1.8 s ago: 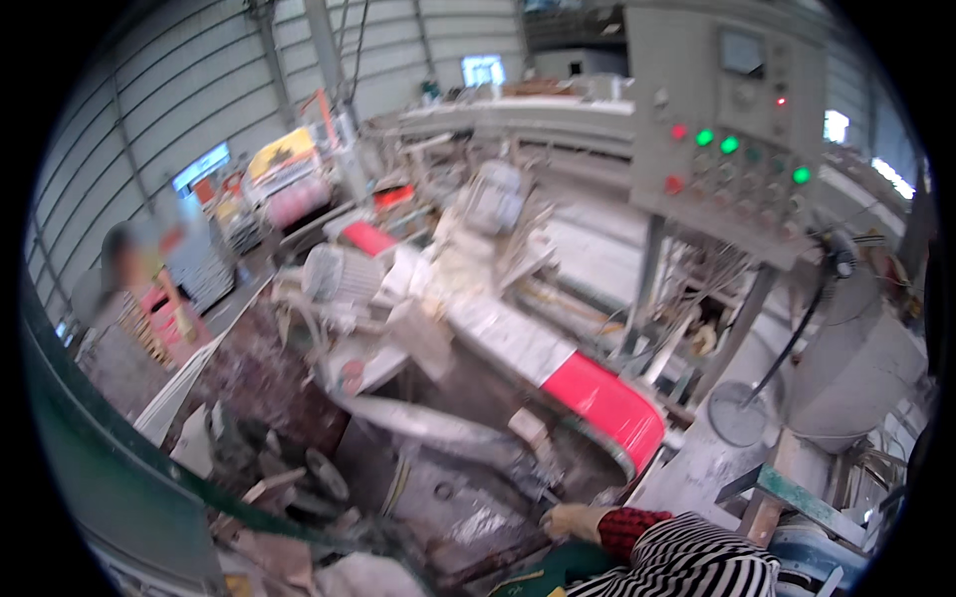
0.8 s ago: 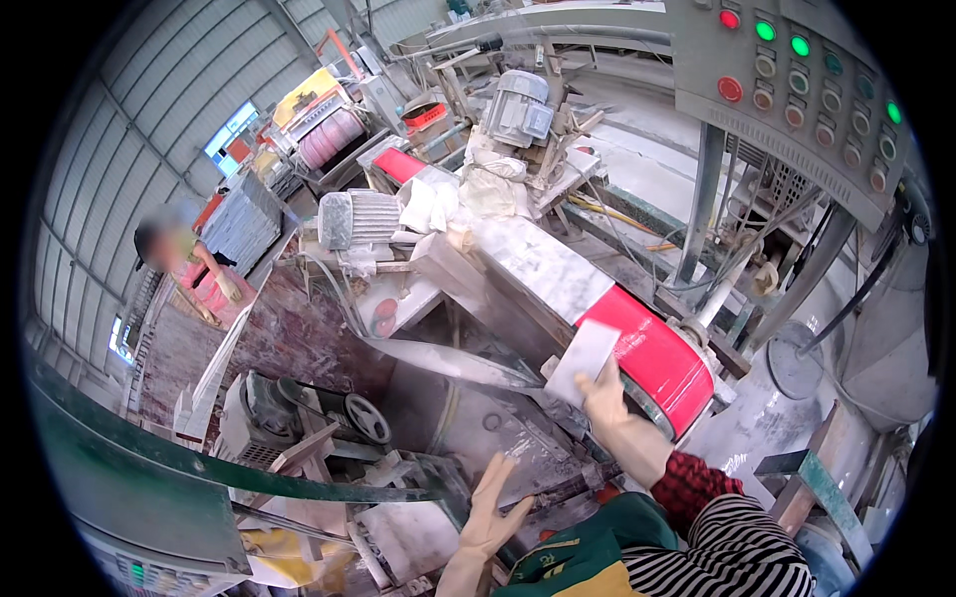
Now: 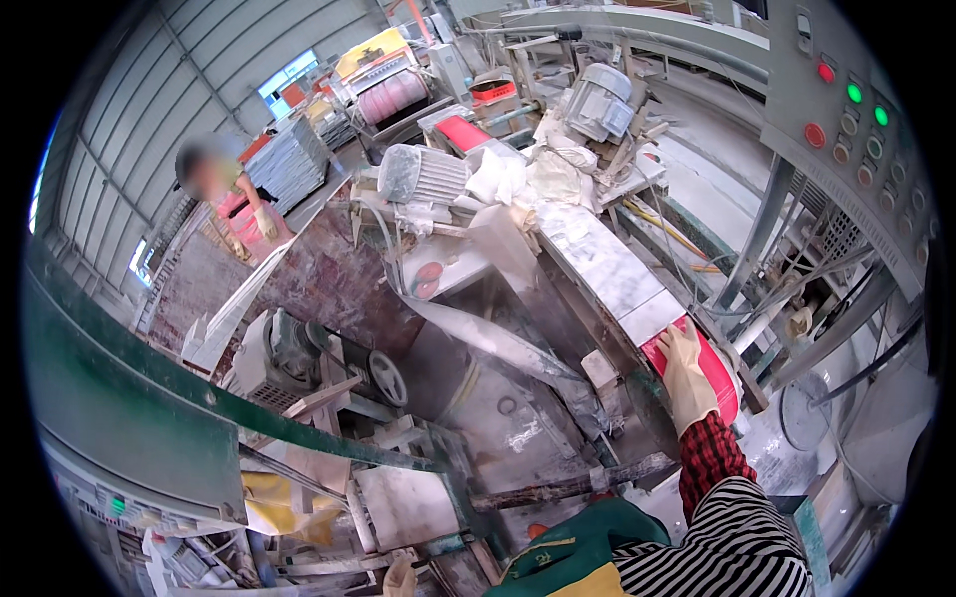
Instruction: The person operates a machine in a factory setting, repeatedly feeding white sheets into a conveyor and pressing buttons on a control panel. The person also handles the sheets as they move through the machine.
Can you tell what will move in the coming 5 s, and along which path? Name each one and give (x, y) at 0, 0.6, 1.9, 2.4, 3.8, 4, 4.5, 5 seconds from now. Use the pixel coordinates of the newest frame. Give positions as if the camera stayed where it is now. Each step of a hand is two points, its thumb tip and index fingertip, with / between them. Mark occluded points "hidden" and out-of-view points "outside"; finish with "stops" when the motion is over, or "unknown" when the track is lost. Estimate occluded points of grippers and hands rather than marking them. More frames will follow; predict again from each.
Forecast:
left hand: (429, 578)/(410, 558) (339, 594)/(318, 596) outside outside outside outside outside/(364, 596) outside
right hand: (665, 323)/(678, 314) (566, 442)/(565, 430) (547, 463)/(545, 464) (550, 465)/(550, 466) (433, 544)/(422, 533) (364, 596)/(348, 582) outside outside

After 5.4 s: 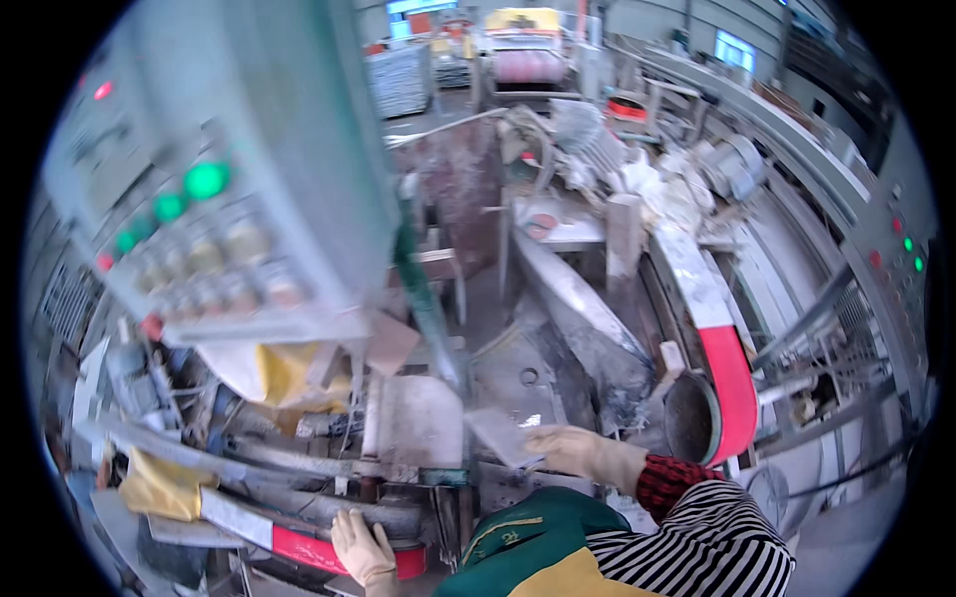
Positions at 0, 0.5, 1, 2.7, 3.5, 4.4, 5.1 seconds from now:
white marble tile: (503, 436) (714, 340) (712, 335) hidden hidden hidden hidden
white marble tile: (254, 528) (254, 528) (254, 528) (279, 534) (366, 492) (501, 477) (535, 465)
left hand: (378, 529)/(353, 514) (353, 540)/(322, 536) (371, 543)/(336, 536) (306, 523)/(278, 538) (397, 513)/(357, 499) (493, 501)/(505, 480) (497, 439)/(486, 422)
right hand: (542, 459)/(524, 437) (701, 355)/(710, 346) (699, 346)/(709, 344) (580, 441)/(575, 439) (465, 473)/(457, 466) (497, 425)/(490, 429) (567, 482)/(540, 461)

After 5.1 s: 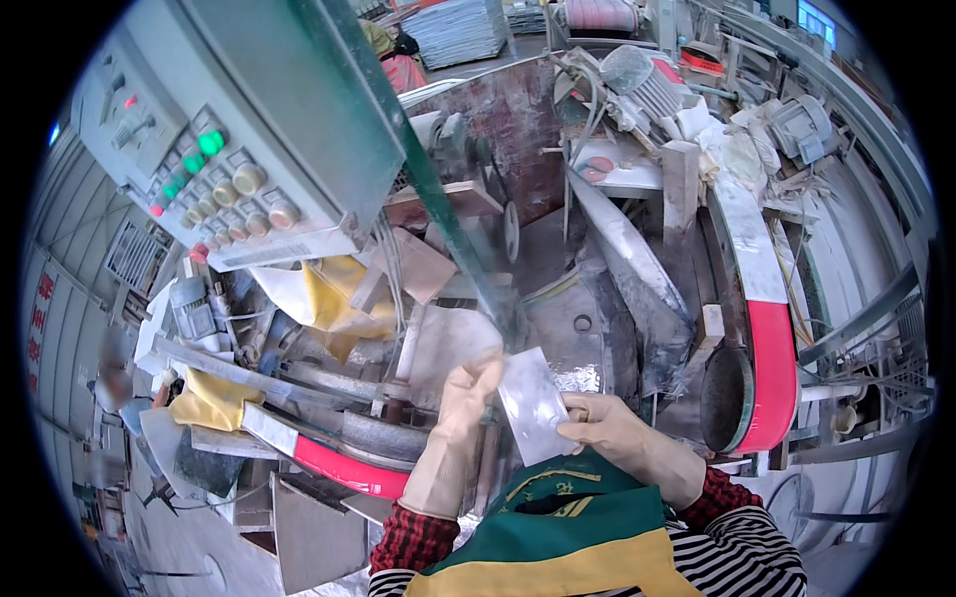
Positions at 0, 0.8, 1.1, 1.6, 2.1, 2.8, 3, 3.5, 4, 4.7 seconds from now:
white marble tile: (535, 404) (598, 346) (582, 373) (498, 374) (508, 402) (543, 389) (676, 319) (765, 302) (759, 302) hidden
left hand: (504, 371)/(501, 354) (584, 379)/(590, 373) (556, 398)/(570, 396) (480, 381)/(488, 365) (489, 403)/(501, 382) (518, 397)/(522, 377) (415, 414)/(401, 396) (372, 473)/(337, 463) (383, 481)/(353, 471) (395, 448)/(370, 426)
right hand: (560, 429)/(542, 402) (607, 384)/(601, 364) (612, 320)/(613, 294) (529, 383)/(529, 373) (519, 375)/(524, 362) (570, 406)/(552, 385) (679, 345)/(680, 327) (754, 309)/(764, 306) (751, 333)/(753, 316) (442, 395)/(429, 367)

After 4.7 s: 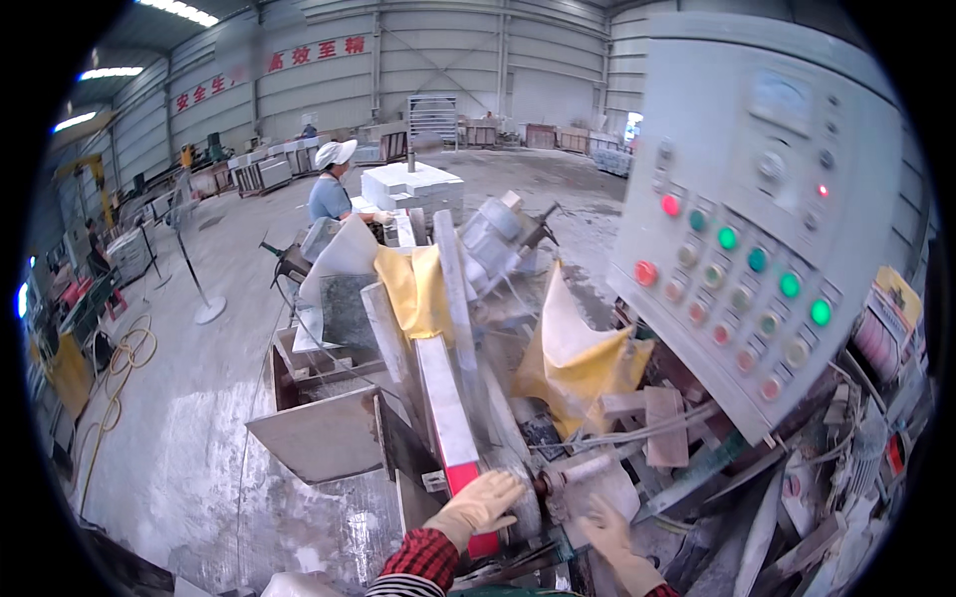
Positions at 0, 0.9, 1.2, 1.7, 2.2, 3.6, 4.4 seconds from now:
white marble tile: (456, 440) (451, 444) (483, 480) outside hidden hidden hidden
white marble tile: hidden (445, 409) (445, 409) (445, 409) (445, 409) (445, 409) (455, 428)
left hand: (513, 515)/(522, 485) (521, 513)/(526, 498) (515, 522)/(516, 514) (518, 533)/(529, 506) (474, 479)/(473, 457) (502, 492)/(501, 467) (508, 492)/(510, 478)
right hand: (582, 522)/(595, 497) (457, 479)/(482, 442) (506, 505)/(503, 492) outside unknown

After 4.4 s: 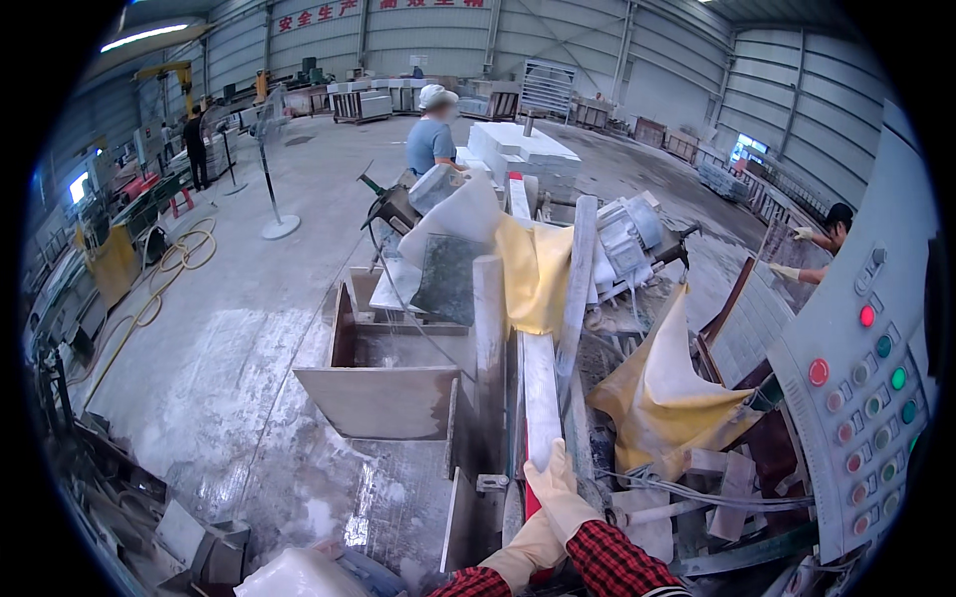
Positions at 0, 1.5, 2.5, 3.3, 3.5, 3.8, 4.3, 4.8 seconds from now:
white marble tile: (545, 446) outside hidden hidden hidden hidden hidden hidden
left hand: (580, 530)/(586, 514) (562, 552)/(575, 531) (576, 534)/(586, 518) (579, 525)/(587, 507) (581, 528)/(580, 507) (579, 531)/(579, 511) (582, 534)/(586, 509) (584, 542)/(589, 521)
right hand: (527, 464)/(559, 442) outside unknown

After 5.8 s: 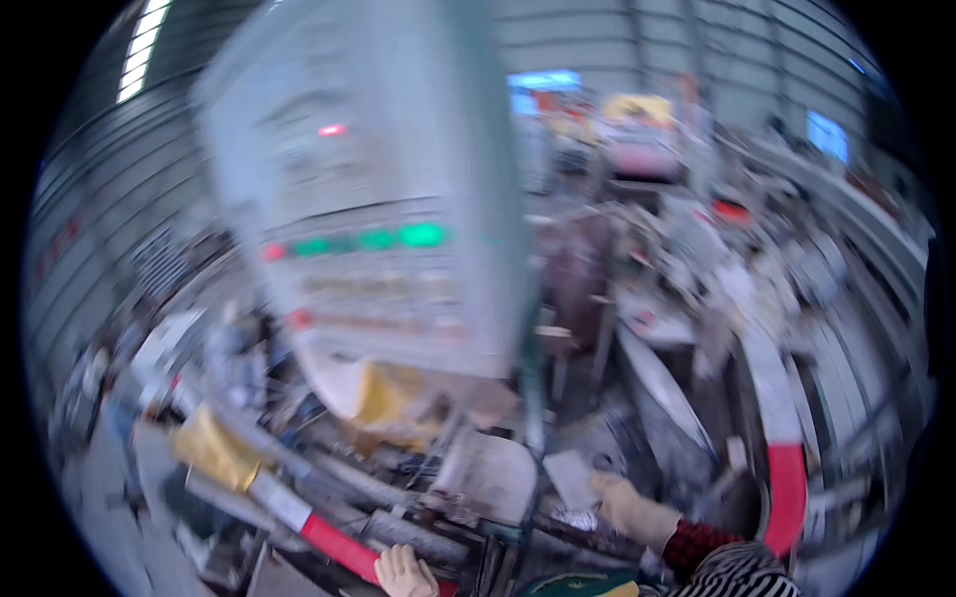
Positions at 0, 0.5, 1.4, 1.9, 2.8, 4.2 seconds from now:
white marble tile: (572, 478) (778, 444) (770, 445) hidden hidden hidden
left hand: (421, 560)/(406, 546) (413, 557)/(396, 542) (369, 555)/(360, 546) (394, 537)/(378, 528) (403, 541)/(385, 532) (420, 550)/(400, 539)
right hand: (591, 477)/(579, 475) (760, 460)/(779, 452) (771, 451)/(774, 449) (574, 469)/(568, 461) (344, 534)/(318, 511) (345, 537)/(318, 532)

